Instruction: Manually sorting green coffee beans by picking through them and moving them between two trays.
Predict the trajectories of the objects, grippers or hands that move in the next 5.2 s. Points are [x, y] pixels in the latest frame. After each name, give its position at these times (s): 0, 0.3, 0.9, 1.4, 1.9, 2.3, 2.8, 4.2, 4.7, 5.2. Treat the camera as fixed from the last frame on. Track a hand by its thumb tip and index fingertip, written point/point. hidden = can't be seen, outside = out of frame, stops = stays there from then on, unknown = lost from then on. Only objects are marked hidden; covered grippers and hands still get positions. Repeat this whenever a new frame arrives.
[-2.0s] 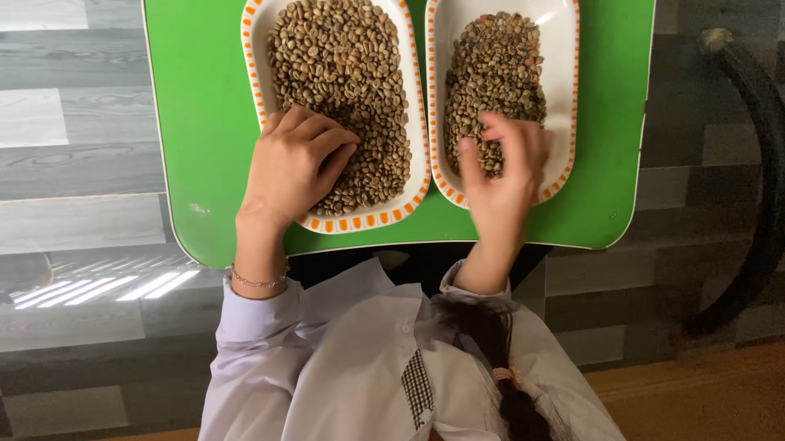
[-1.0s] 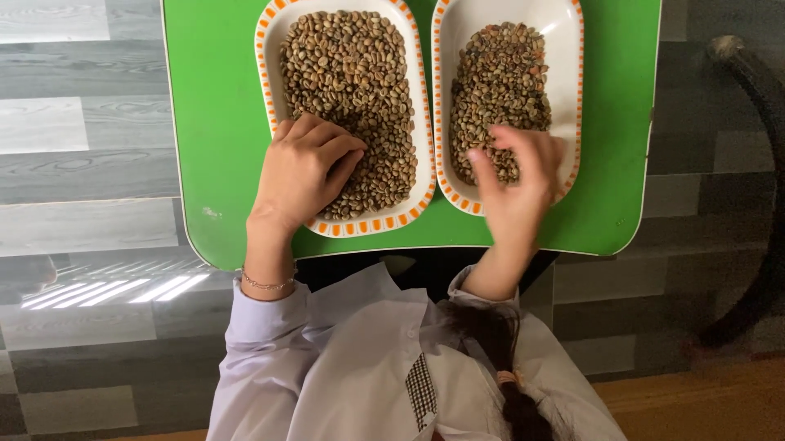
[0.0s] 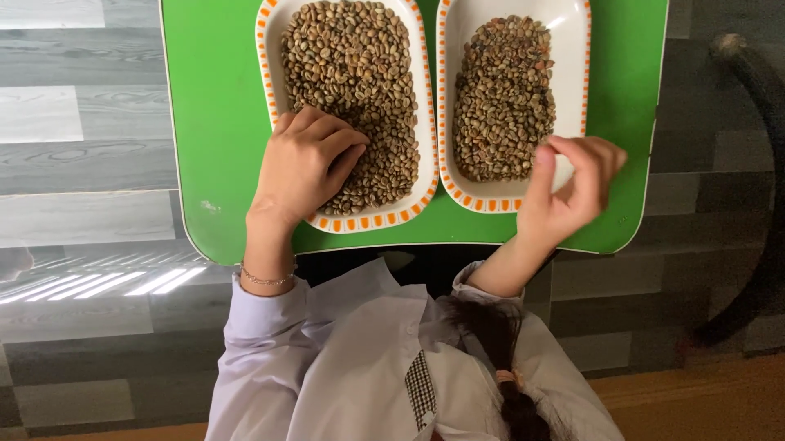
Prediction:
right hand: [542, 140]/[550, 136] [488, 136]/[497, 122] [384, 149]/[392, 151] [421, 157]/[426, 154] [414, 169]/[412, 156] [398, 170]/[396, 171] [495, 138]/[492, 127] [486, 142]/[485, 137] [378, 161]/[384, 159] [416, 163]/[412, 152]

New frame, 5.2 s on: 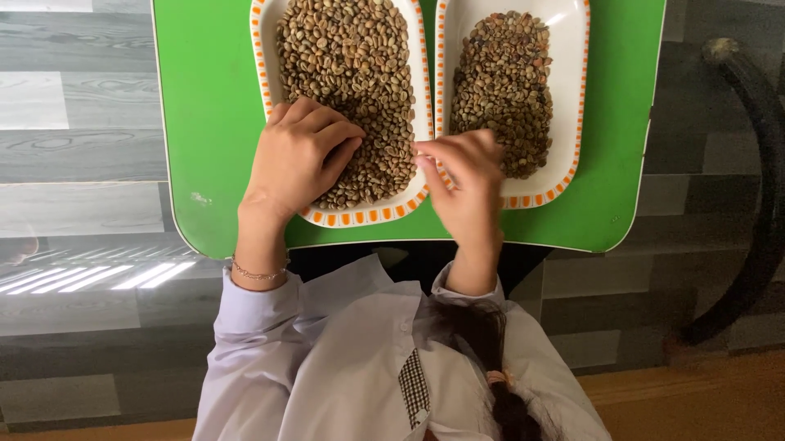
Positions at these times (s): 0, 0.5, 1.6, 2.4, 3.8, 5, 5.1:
left hand: [356, 137]/[353, 137] [355, 137]/[350, 136] [328, 111]/[331, 101] [391, 67]/[343, 102] [376, 168]/[381, 139] [342, 82]/[369, 57] [350, 72]/[373, 50]
right hand: [415, 158]/[411, 147] [387, 165]/[400, 146] [474, 154]/[484, 142] [420, 191]/[421, 177] [391, 203]/[391, 197] [388, 183]/[386, 170] [371, 182]/[369, 180]

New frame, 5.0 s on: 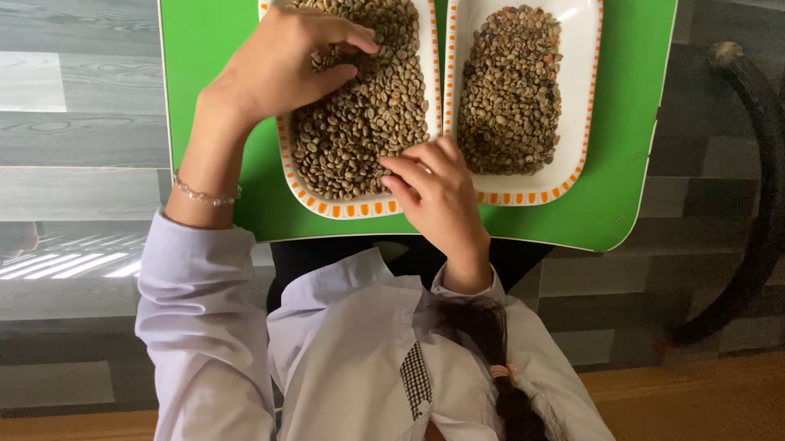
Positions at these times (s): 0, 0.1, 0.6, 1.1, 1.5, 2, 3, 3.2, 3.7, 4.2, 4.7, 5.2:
single green coffee bean: hidden hidden hidden [396, 149] [477, 128] hidden hidden hidden hidden hidden hidden hidden
single green coffee bean: hidden hidden hidden hidden hidden hidden [437, 133] [498, 121] hidden hidden hidden hidden
single green coffee bean: hidden hidden hidden hidden hidden hidden hidden hidden hidden hidden [390, 140] [463, 129]
left hand: [342, 71]/[369, 47] [350, 62]/[374, 40] [353, 68]/[374, 56] [341, 50]/[362, 23] [349, 78]/[368, 63] [364, 66]/[368, 59] [364, 50]/[369, 26] [362, 50]/[367, 30] [363, 53]/[365, 35] stops
right hand: [385, 176]/[383, 162] [368, 174]/[365, 172] [354, 175]/[358, 153] [397, 156]/[394, 144] [474, 132]/[482, 125] [402, 151]/[406, 146] [431, 134]/[438, 128] [493, 124]/[505, 126] [408, 136]/[414, 129] [485, 132]/[504, 117] [392, 143]/[390, 136] [461, 130]/[467, 127]

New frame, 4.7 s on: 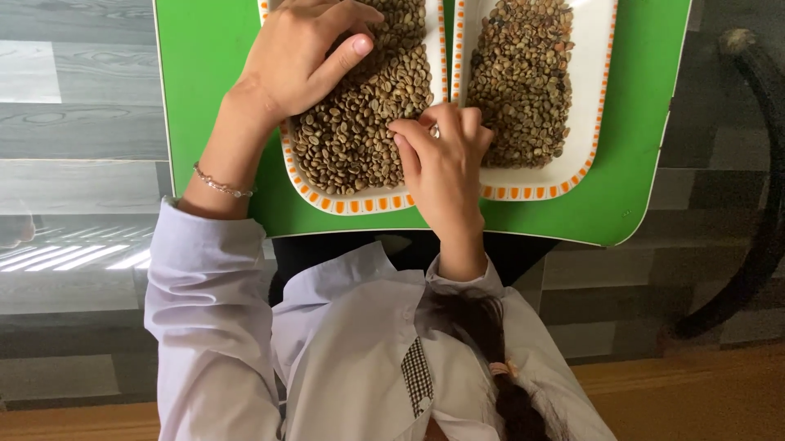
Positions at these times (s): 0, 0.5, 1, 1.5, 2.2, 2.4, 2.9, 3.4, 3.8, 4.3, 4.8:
single green coffee bean: [394, 132] [470, 121] hidden hidden hidden hidden hidden hidden hidden hidden hidden
right hand: [395, 135]/[394, 128] [468, 122]/[474, 119] [401, 142]/[403, 129] [418, 132]/[418, 132] [424, 143]/[425, 129] [419, 142]/[422, 140] [414, 142]/[416, 137] [499, 124]/[513, 116] [382, 147]/[385, 138] [473, 120]/[486, 129] [476, 117]/[482, 122]

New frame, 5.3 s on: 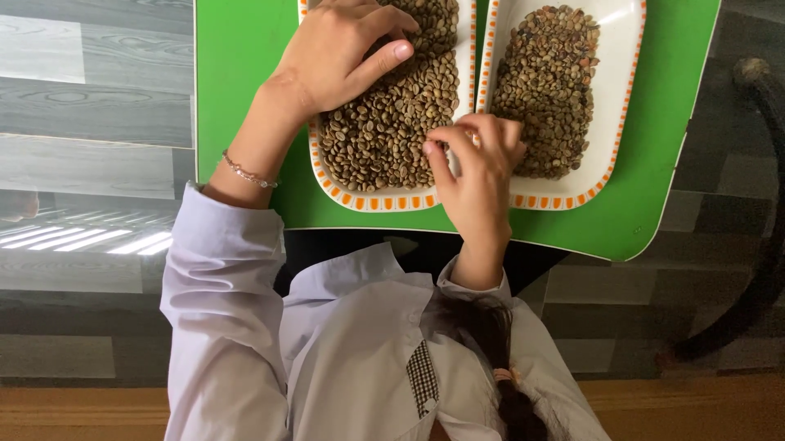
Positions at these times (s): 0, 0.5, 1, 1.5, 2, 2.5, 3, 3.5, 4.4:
single green coffee bean: [427, 141] [551, 119] hidden hidden hidden hidden hidden hidden hidden
right hand: [423, 145]/[430, 139] [547, 126]/[552, 118] [431, 122]/[432, 108] [523, 124]/[528, 129] [434, 133]/[435, 117] [518, 125]/[523, 140] [465, 143]/[473, 140] [408, 149]/[414, 147] [352, 159]/[351, 149]

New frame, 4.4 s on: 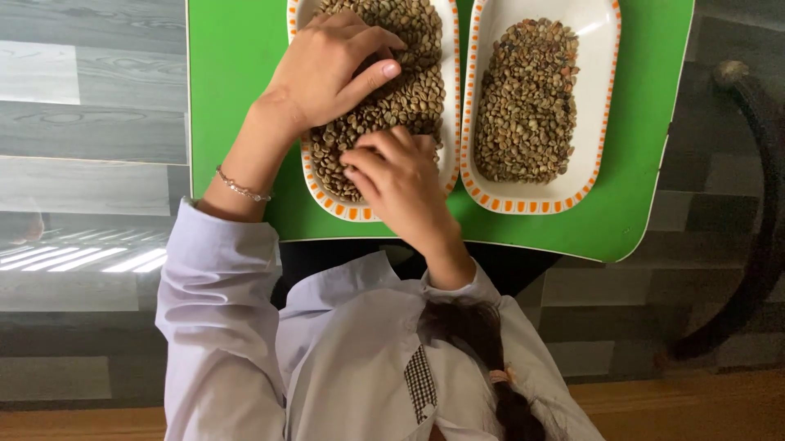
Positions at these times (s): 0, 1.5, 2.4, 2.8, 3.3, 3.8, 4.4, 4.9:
single green coffee bean: hidden [390, 166] [521, 137] hidden hidden hidden hidden hidden
single green coffee bean: hidden hidden hidden hidden [416, 151] [523, 133] hidden hidden
right hand: [347, 168]/[345, 158] [390, 168]/[392, 166] [518, 145]/[522, 129] [470, 147]/[494, 142] [415, 153]/[420, 152] [522, 135]/[532, 132] [403, 155]/[405, 151] [488, 142]/[503, 132]

